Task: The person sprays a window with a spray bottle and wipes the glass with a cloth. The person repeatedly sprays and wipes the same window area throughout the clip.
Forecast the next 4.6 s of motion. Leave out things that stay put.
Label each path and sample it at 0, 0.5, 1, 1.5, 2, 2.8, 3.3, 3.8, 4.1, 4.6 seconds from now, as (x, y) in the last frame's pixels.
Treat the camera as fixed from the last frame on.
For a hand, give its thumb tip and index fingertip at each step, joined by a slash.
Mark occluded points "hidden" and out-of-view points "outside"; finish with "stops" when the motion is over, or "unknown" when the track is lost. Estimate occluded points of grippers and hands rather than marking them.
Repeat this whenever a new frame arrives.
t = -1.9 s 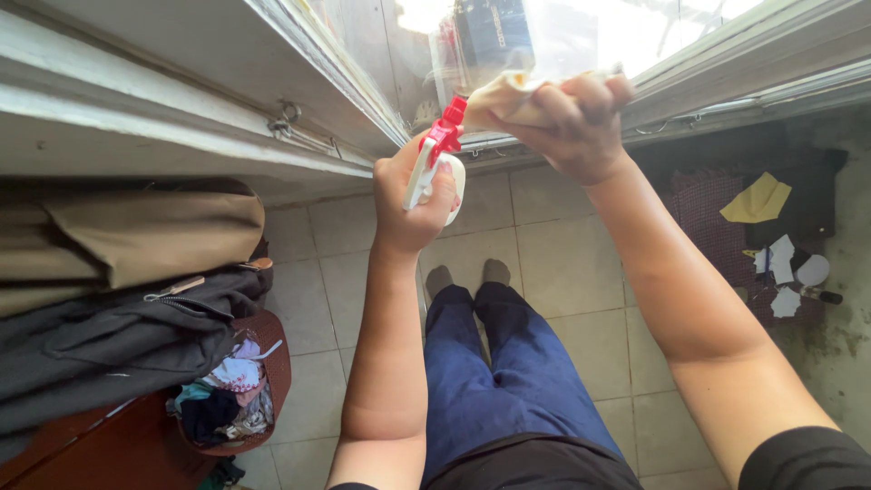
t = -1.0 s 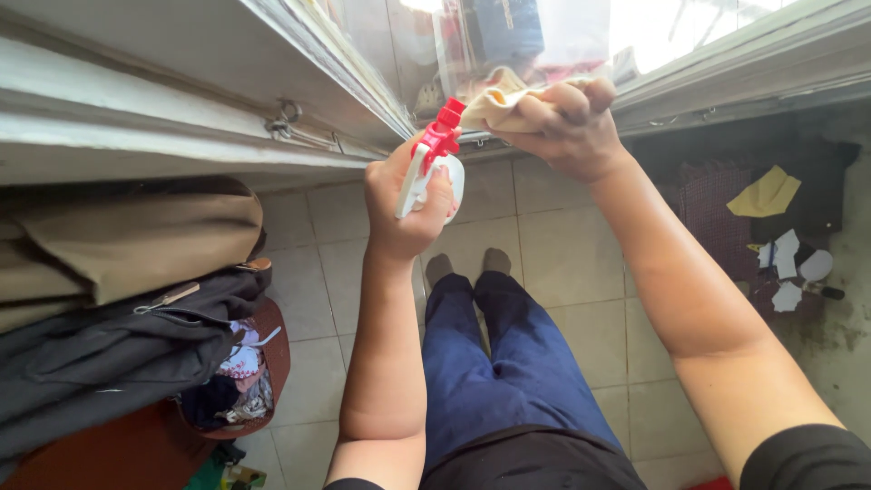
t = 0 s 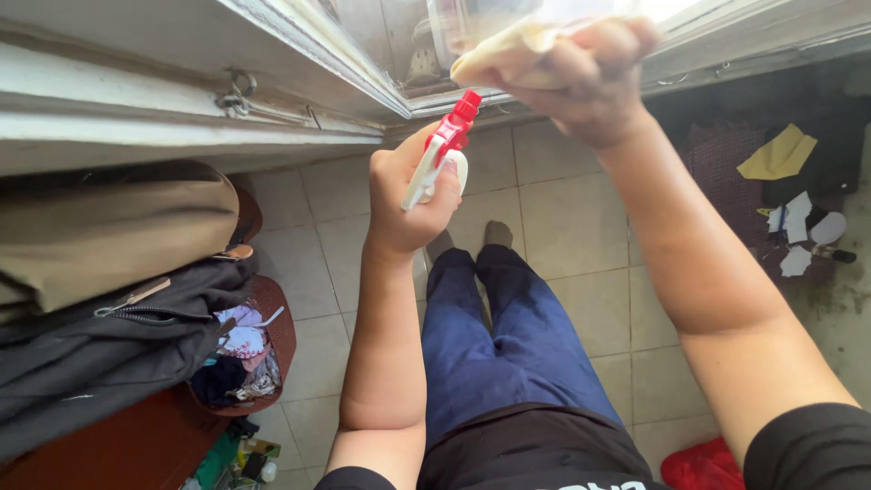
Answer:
pale yellow cloth: (517, 54) (567, 47) (551, 62) (618, 31) (556, 59) (636, 27) (487, 76) (588, 34) (503, 68) (508, 73)
right hand: (476, 54)/(485, 60) (492, 62)/(599, 28) (510, 75)/(570, 41) (540, 51)/(655, 22) (490, 70)/(523, 75) (613, 32)/(594, 42) (482, 73)/(462, 78) (584, 47)/(556, 43) (477, 70)/(474, 70) (489, 84)/(477, 80)

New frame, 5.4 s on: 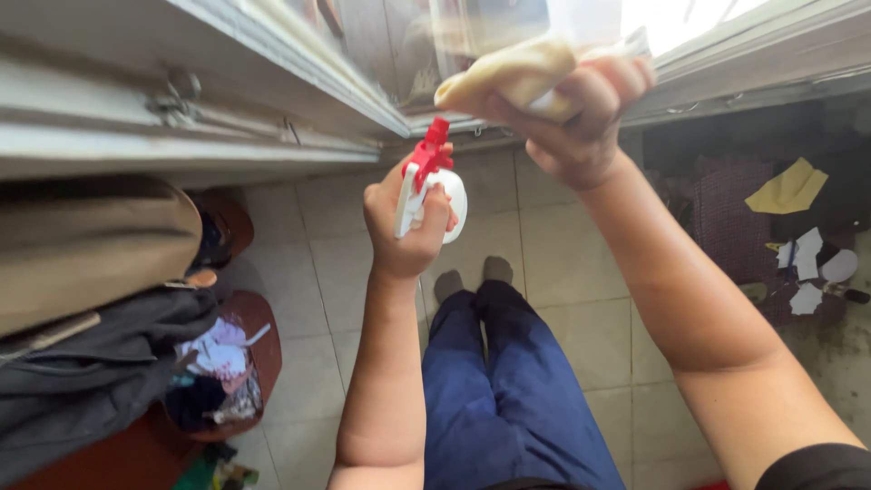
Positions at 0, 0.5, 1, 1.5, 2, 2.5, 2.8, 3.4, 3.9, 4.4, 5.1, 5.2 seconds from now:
white spray bottle with red nozzle: (429, 181) (429, 194) (426, 203) (430, 209) (420, 208) (419, 203) (421, 201) (426, 202) (426, 200) (444, 205) stops
pale yellow cloth: (517, 79) (500, 89) (499, 91) (441, 107) (510, 83) (439, 97) (515, 91) (494, 97) (554, 96) (522, 104) (541, 69) (457, 82)
left hand: (435, 195)/(444, 155) (436, 207)/(447, 170) (434, 212)/(444, 180) (439, 219)/(441, 179) (428, 216)/(432, 179) (427, 214)/(433, 176) (428, 212)/(435, 171) (435, 212)/(441, 173) (435, 212)/(440, 172) (453, 216)/(460, 176) (455, 213)/(463, 183) (452, 216)/(462, 184)
right hand: (499, 104)/(485, 96) (491, 110)/(468, 103) (501, 100)/(475, 94) (436, 122)/(418, 113) (514, 83)/(492, 80) (444, 117)/(427, 101) (499, 94)/(491, 88) (452, 95)/(465, 98) (517, 89)/(527, 83) (478, 111)/(500, 102) (534, 107)/(533, 68) (441, 99)/(439, 92)

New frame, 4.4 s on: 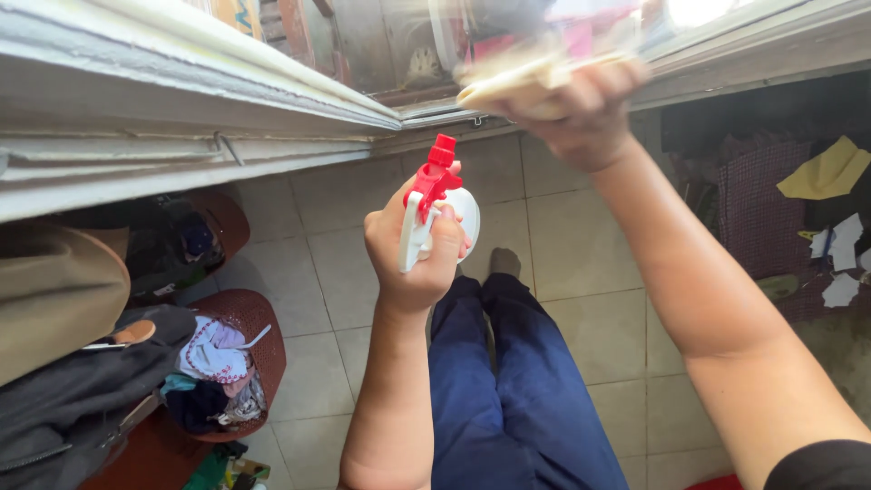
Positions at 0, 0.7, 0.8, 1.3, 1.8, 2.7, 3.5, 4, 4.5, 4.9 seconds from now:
white spray bottle with red nozzle: (434, 204) (435, 202) (437, 208) (418, 208) (411, 214) (401, 209) (406, 212) (413, 209) stops
pale yellow cloth: (524, 82) (544, 40) (447, 60) (477, 79) (420, 76) (615, 46) (576, 80) (552, 77) (592, 66) (677, 12)
left hand: (445, 216)/(452, 171) (447, 213)/(455, 179) (443, 217)/(454, 180) (428, 220)/(432, 171) (425, 225)/(423, 176) (415, 219)/(415, 171) (414, 223)/(420, 177) (422, 224)/(428, 172) (422, 228)/(429, 175) (430, 227)/(431, 172)
right hand: (475, 90)/(499, 80) (537, 86)/(534, 40) (430, 79)/(425, 72) (450, 82)/(454, 72) (384, 75)/(387, 78) (595, 70)/(661, 44) (535, 77)/(540, 69) (493, 76)/(524, 79) (526, 78)/(579, 60) (650, 26)/(619, 28)

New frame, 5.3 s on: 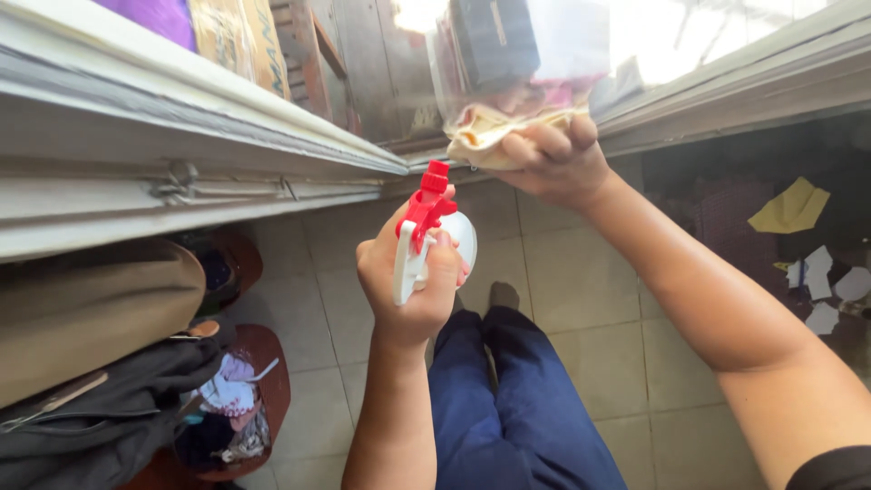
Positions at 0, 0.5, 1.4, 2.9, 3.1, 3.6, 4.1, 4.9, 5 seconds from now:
white spray bottle with red nozzle: (430, 233) (436, 241) (442, 268) (460, 303) (464, 298) (468, 288) (473, 255) (489, 300) (487, 299)
pale yellow cloth: (497, 135) (572, 107) (565, 117) (633, 107) (561, 131) (593, 151) (591, 146) (732, 133) (725, 122)
left hand: (443, 234)/(455, 198) (448, 243)/(459, 200) (451, 265)/(469, 231) (467, 307)/(484, 265) (471, 303)/(487, 272) (475, 285)/(494, 300) (485, 260)/(505, 211) (500, 309)/(527, 261) (498, 308)/(525, 254)
right hand: (476, 148)/(481, 147) (532, 112)/(591, 83) (539, 118)/(563, 107) (652, 117)/(611, 109) (569, 143)/(543, 145) (604, 147)/(542, 146) (598, 163)/(580, 163) (705, 153)/(678, 153) (706, 138)/(667, 143)

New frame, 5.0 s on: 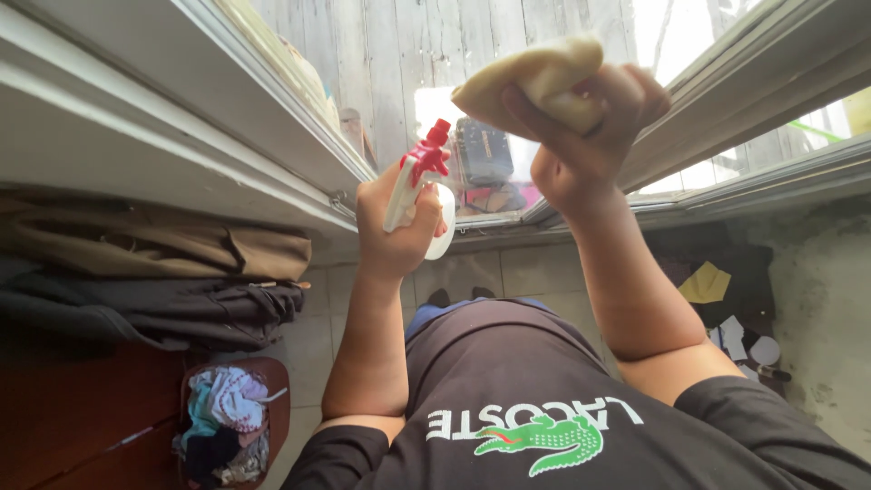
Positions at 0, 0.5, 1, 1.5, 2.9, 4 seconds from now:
white spray bottle with red nozzle: (423, 191) (421, 189) (410, 189) (403, 191) (399, 195) (401, 202)
pale yellow cloth: (531, 86) (476, 169) (539, 56) (462, 167) (577, 54) (595, 20)
left hand: (430, 198)/(444, 161) (425, 192)/(444, 188) (420, 195)/(428, 156) (413, 201)/(423, 164) (405, 208)/(418, 171) (412, 202)/(422, 221)
right hand: (532, 102)/(501, 88) (460, 177)/(455, 182) (551, 63)/(545, 29) (436, 174)/(429, 161) (572, 69)/(578, 17) (599, 30)/outside

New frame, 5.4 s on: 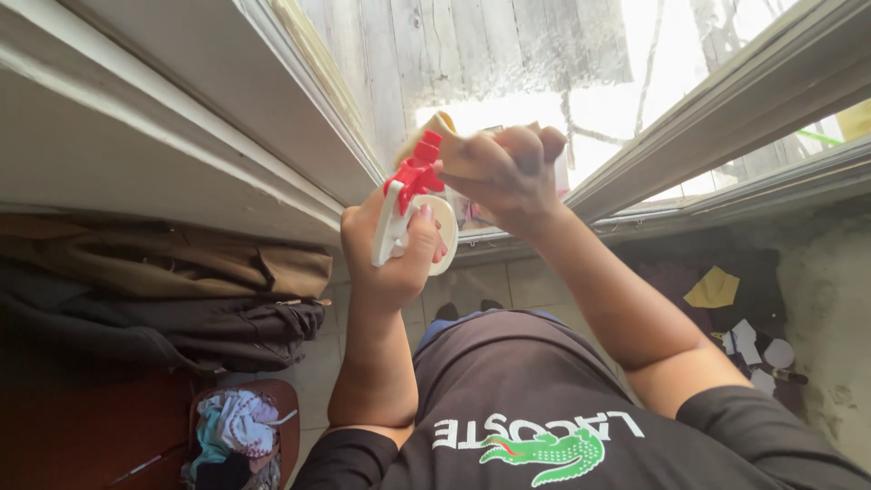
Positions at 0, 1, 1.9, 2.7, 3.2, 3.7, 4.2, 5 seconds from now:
pale yellow cloth: (463, 152) (508, 116) (556, 100) (588, 71) (467, 157) (568, 49) (505, 142) (530, 121)
left hand: (430, 207)/(442, 220) (434, 215)/(443, 223) (432, 217)/(447, 178) (438, 221)/(459, 213) (434, 219)/(453, 222) (428, 225)/(443, 188) (426, 218)/(443, 223) (433, 221)/(442, 235)
right hand: (466, 162)/(425, 175) (537, 131)/(488, 135) (576, 120)/(548, 104) (589, 92)/(570, 82) (459, 166)/(439, 170) (583, 99)/(580, 63) (545, 150)/(495, 145) (553, 135)/(520, 130)

